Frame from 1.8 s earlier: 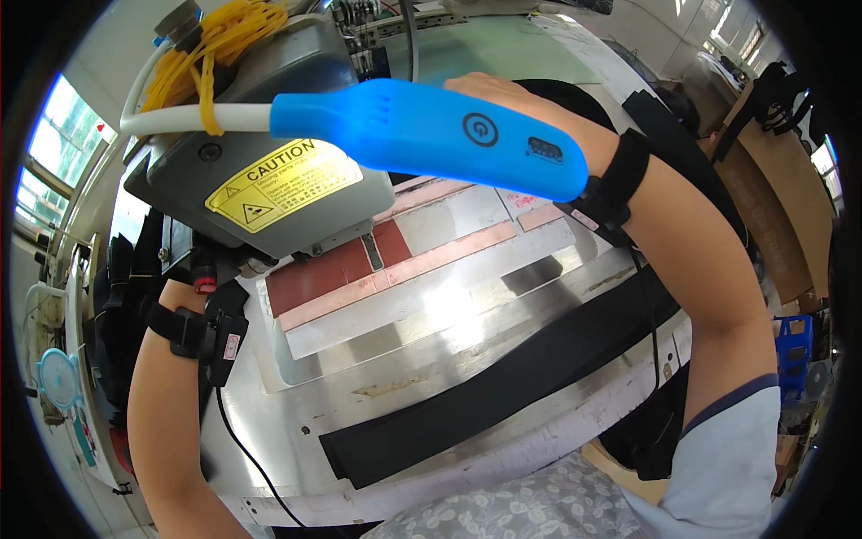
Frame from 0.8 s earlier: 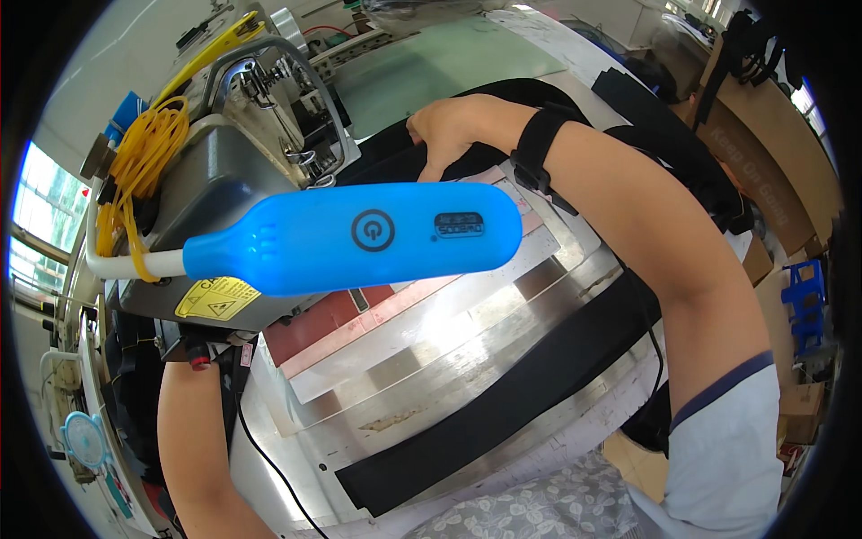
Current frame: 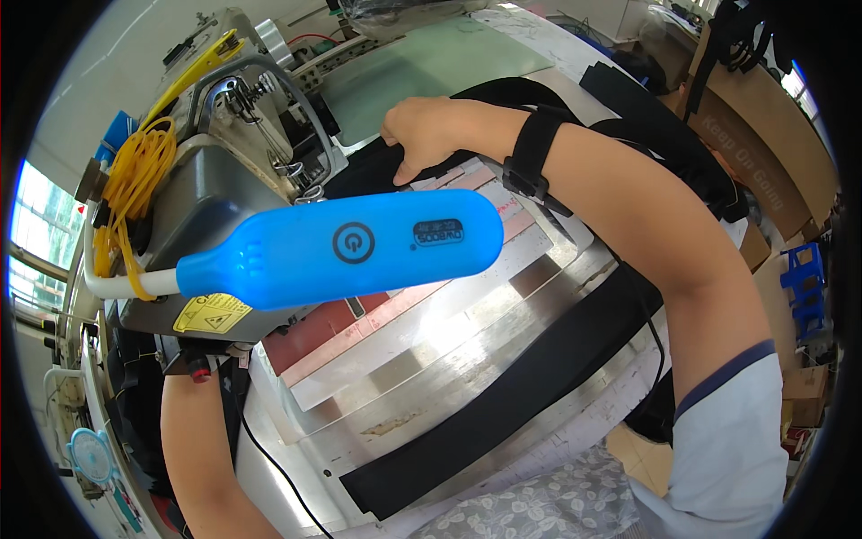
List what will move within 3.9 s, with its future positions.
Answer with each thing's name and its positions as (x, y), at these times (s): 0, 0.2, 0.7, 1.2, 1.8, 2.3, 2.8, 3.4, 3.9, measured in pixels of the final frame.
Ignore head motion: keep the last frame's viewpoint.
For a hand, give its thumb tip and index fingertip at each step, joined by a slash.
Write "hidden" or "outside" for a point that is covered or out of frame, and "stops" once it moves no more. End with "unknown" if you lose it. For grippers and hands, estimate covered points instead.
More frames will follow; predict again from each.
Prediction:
long joined black fabric strip: (361, 170) (358, 169) (357, 142) (373, 132) (408, 115) hidden hidden hidden hidden
black fabric strip: (525, 392) (525, 392) (525, 392) (525, 392) (525, 392) (514, 395) (464, 257) (428, 261) (424, 258)
left hand: (224, 276)/(210, 262) (222, 274)/(208, 262) (216, 272)/(202, 262) (201, 272)/(187, 265) (236, 372)/(215, 355) (413, 510)/(399, 473) (350, 357)/(350, 358) (372, 359)/(353, 306) (370, 350)/(352, 302)
right hand: (405, 192)/(393, 143) (398, 182)/(384, 144) (388, 153)/(371, 121) (395, 135)/(387, 114) (483, 190)/(440, 147) (513, 417)/(493, 398) (440, 256)/(442, 241) (398, 250)/(386, 232) (398, 246)/(384, 226)

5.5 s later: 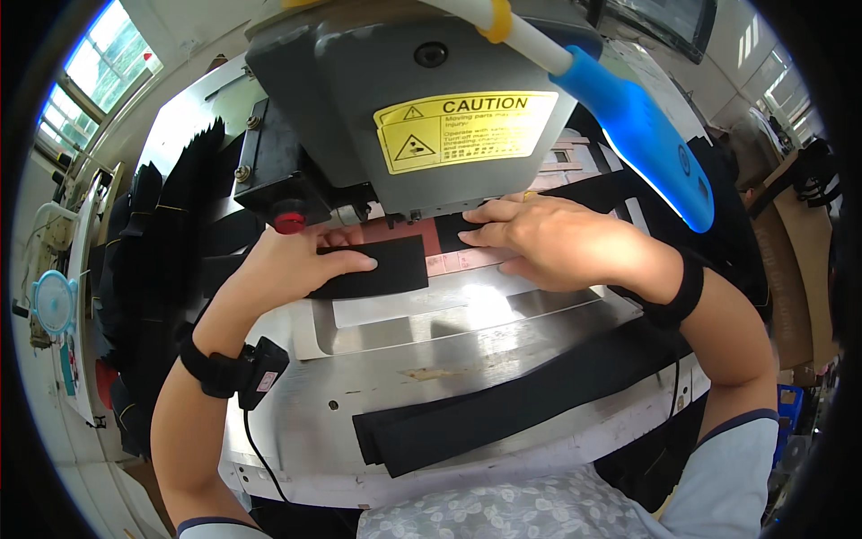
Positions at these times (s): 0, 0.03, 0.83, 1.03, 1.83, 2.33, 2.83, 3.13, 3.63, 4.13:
black fabric strip: (593, 193) (593, 192) (587, 195) (589, 195) (585, 194) (590, 202) (590, 169) (588, 183) (609, 194) (607, 187)
black fabric strip: (323, 274) (331, 269) (276, 254) (277, 254) (304, 255) (306, 269) (301, 240) (302, 249) (355, 250) (357, 243)
left hand: (355, 266)/(335, 245) (369, 260)/(347, 238) (407, 235)/(380, 217) (406, 240)/(378, 217) (381, 253)/(416, 237) (372, 276)/(424, 249) (364, 247)/(409, 218) (364, 258)/(415, 229) (370, 272)/(354, 225) (345, 247)/(319, 226)
right hand: (510, 266)/(473, 235) (509, 266)/(472, 235) (518, 267)/(461, 231) (521, 266)/(460, 235) (521, 256)/(464, 240) (520, 270)/(474, 251) (512, 228)/(473, 211) (513, 241)/(474, 232) (515, 251)/(497, 222) (497, 209)/(509, 192)

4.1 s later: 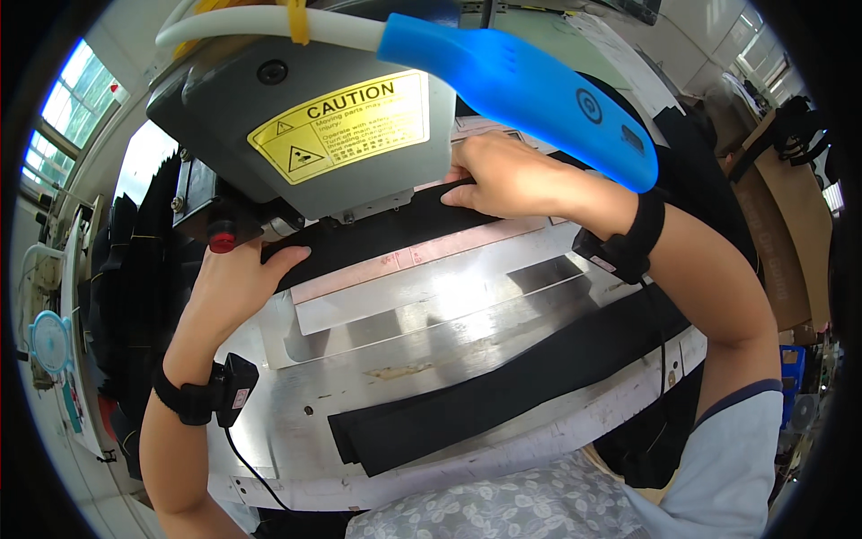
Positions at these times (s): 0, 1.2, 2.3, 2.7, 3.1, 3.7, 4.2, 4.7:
black fabric strip: (525, 377) (476, 411) (474, 213) (472, 212) (527, 172) (534, 168) stops
black fabric strip: (194, 326) (194, 326) (194, 326) (194, 326) (194, 326) (197, 320) (236, 282) (293, 269)
left hand: (301, 258)/(276, 240) (376, 413)/(365, 408) (384, 276)/(388, 229) (387, 274)/(389, 227) (387, 275)/(384, 230) (208, 286)/(185, 276) (351, 250)/(327, 233) (347, 235)/(330, 228)
right hand: (448, 200)/(460, 180) (471, 415)/(463, 376) (448, 193)/(458, 187) (448, 190)/(454, 184) (447, 252)/(420, 233) (453, 244)/(422, 229) (458, 243)/(421, 231) (466, 240)/(426, 229)

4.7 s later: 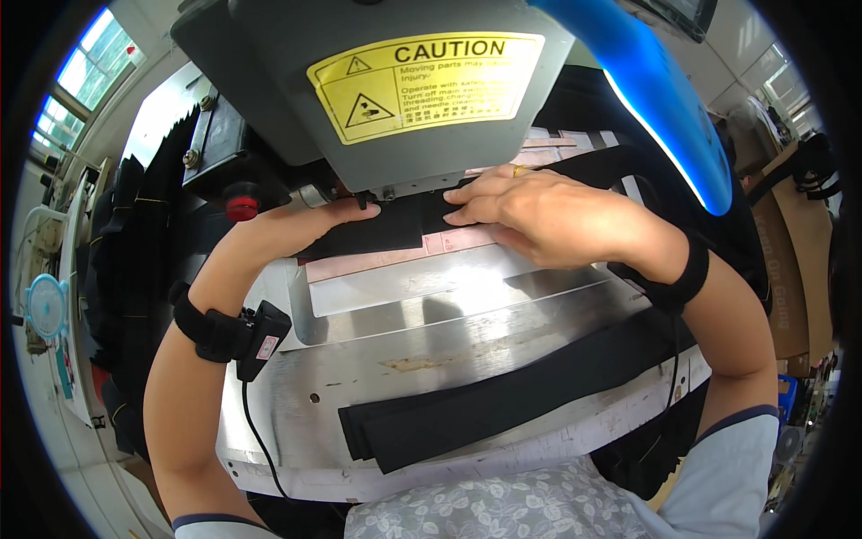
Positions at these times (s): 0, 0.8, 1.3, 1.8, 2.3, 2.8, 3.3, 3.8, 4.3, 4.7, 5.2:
black fabric strip: (579, 167) (577, 169) (576, 170) (575, 169) (579, 169) (579, 146) (588, 178) (510, 203) (502, 121) (500, 99) hidden
black fabric strip: (317, 243) (316, 249) (272, 244) (271, 245) (274, 246) (267, 226) (280, 255) (312, 251) hidden hidden hidden
left hand: (376, 212)/(356, 203) (390, 192)/(369, 184) (380, 231)/(386, 209) (339, 253)/(401, 223) (353, 252)/(414, 220) (339, 231)/(394, 195) (353, 263)/(405, 240) (325, 239)/(290, 221) (332, 196)/(318, 170) (345, 269)/(333, 233) (398, 450)/(396, 431)
right hand: (501, 231)/(461, 214) (506, 232)/(450, 215) (518, 242)/(445, 219) (520, 237)/(447, 218) (528, 229)/(462, 217) (517, 202)/(459, 194) (525, 243)/(464, 230) (494, 199)/(516, 176) (507, 111)/(513, 95) (510, 87)/(519, 63) (503, 348)/(475, 288)

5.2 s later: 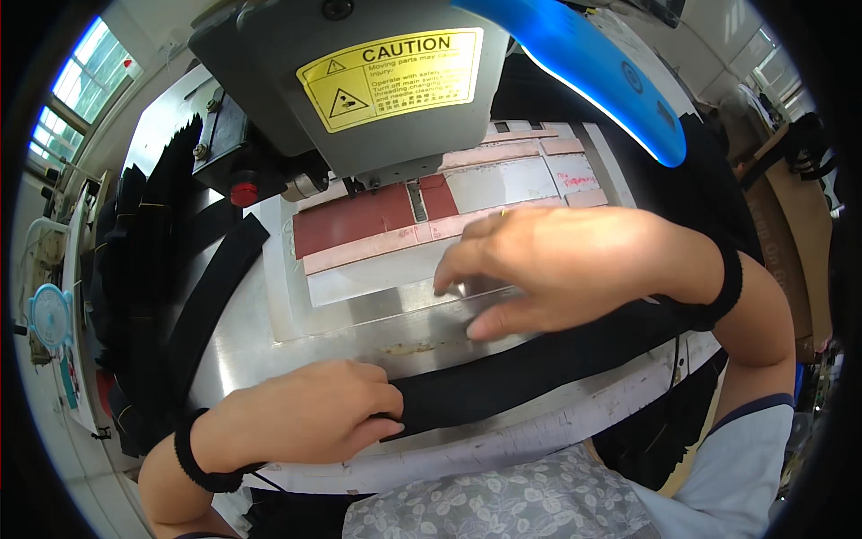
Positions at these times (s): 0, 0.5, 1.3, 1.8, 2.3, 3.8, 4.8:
black fabric strip: (539, 367) (484, 234) (498, 197) (491, 195) (568, 161) stops
black fabric strip: (209, 294) (209, 294) (209, 294) (209, 294) (209, 294) (255, 243) (270, 244)
left hand: (392, 434)/(390, 415) (391, 235)/(386, 239) (409, 261)/(410, 210) (409, 259)/(413, 210) (289, 260)/(259, 218) (375, 213)/(385, 196) (352, 247)/(390, 217)
right hand: (487, 329)/(461, 276) (468, 229)/(472, 210) (485, 179)/(487, 166) (484, 171)/(475, 154) (485, 235)/(446, 205) (484, 238)/(442, 208) (503, 236)/(437, 215)

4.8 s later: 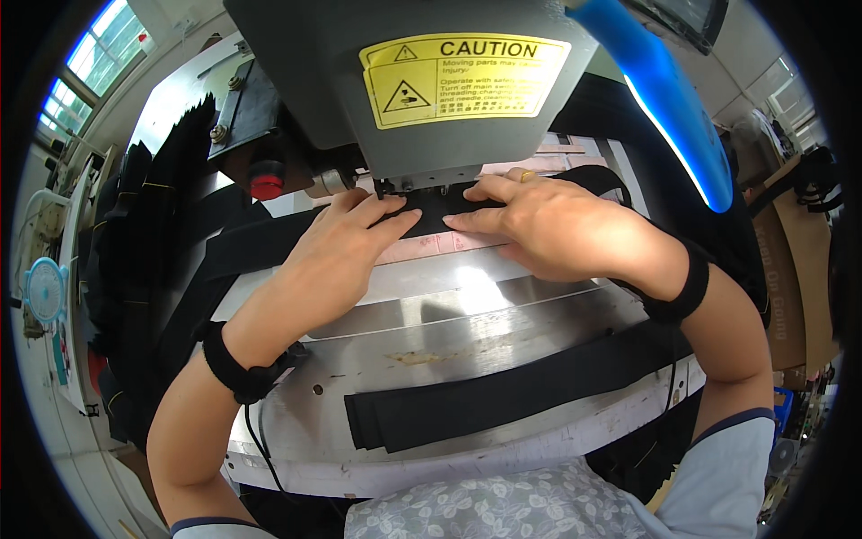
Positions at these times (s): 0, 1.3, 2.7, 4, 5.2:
black fabric strip: (587, 178) (593, 181) (541, 116) hidden hidden
black fabric strip: (532, 384) (532, 384) (549, 382) (513, 202) (571, 175)
black fabric strip: (190, 310) (190, 310) (190, 310) (190, 310) (209, 276)
left hand: (369, 244)/(410, 216) (374, 255)/(411, 227) (422, 455)/(422, 412) (424, 260)/(434, 209) (237, 260)/(209, 238)
right hand: (524, 246)/(459, 218) (531, 242)/(477, 227) (527, 129)/(526, 100) (497, 187)/(509, 173) (529, 233)/(470, 212)

